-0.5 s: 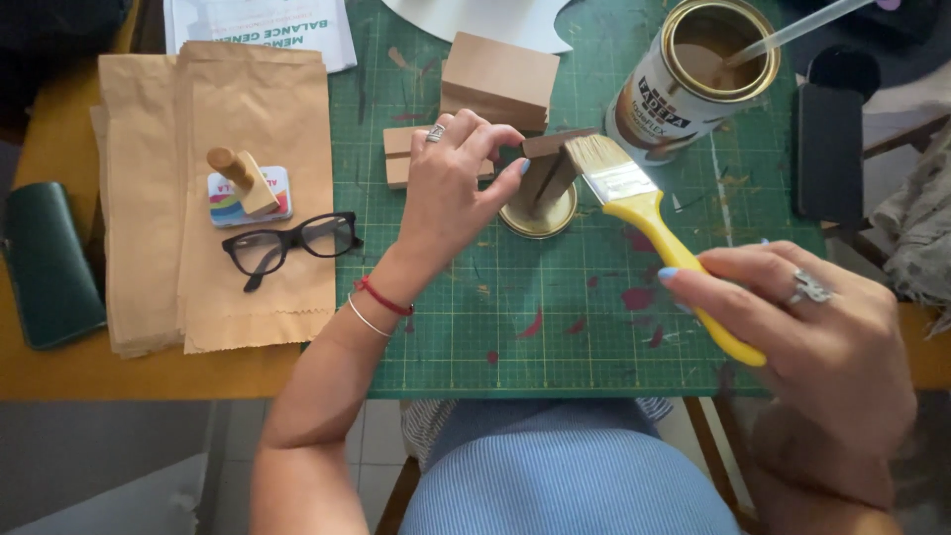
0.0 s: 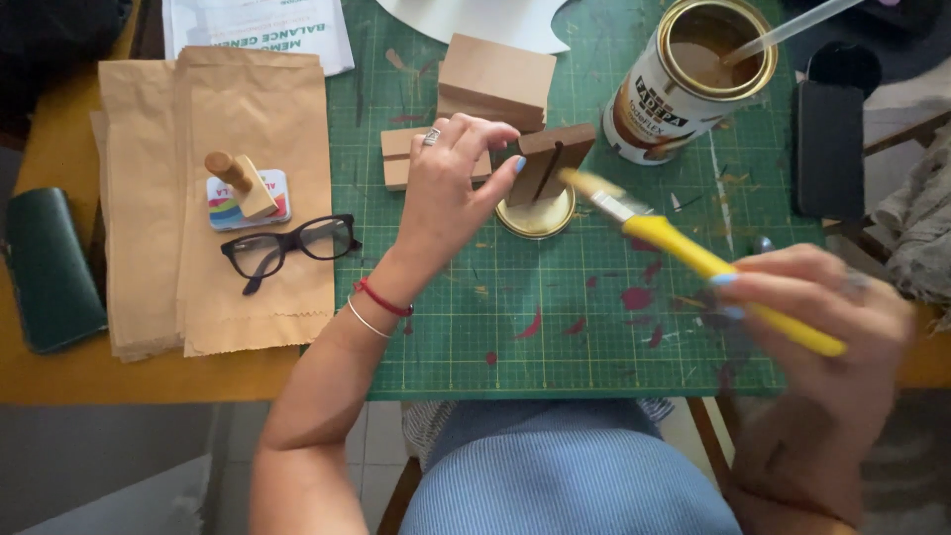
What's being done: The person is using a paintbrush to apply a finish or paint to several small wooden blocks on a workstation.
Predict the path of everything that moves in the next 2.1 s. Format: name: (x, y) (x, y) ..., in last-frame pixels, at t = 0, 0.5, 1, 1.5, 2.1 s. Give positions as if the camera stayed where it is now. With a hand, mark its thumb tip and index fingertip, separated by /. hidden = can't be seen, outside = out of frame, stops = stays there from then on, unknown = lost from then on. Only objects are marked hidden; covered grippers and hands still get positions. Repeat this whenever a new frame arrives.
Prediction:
yellow-handled paintbrush: (691, 256) (594, 253) (666, 245) (633, 259) (637, 231)
right hand: (737, 302)/(724, 284) (645, 283)/(601, 272) (702, 293)/(681, 275) (671, 296)/(647, 277) (667, 266)/(655, 242)

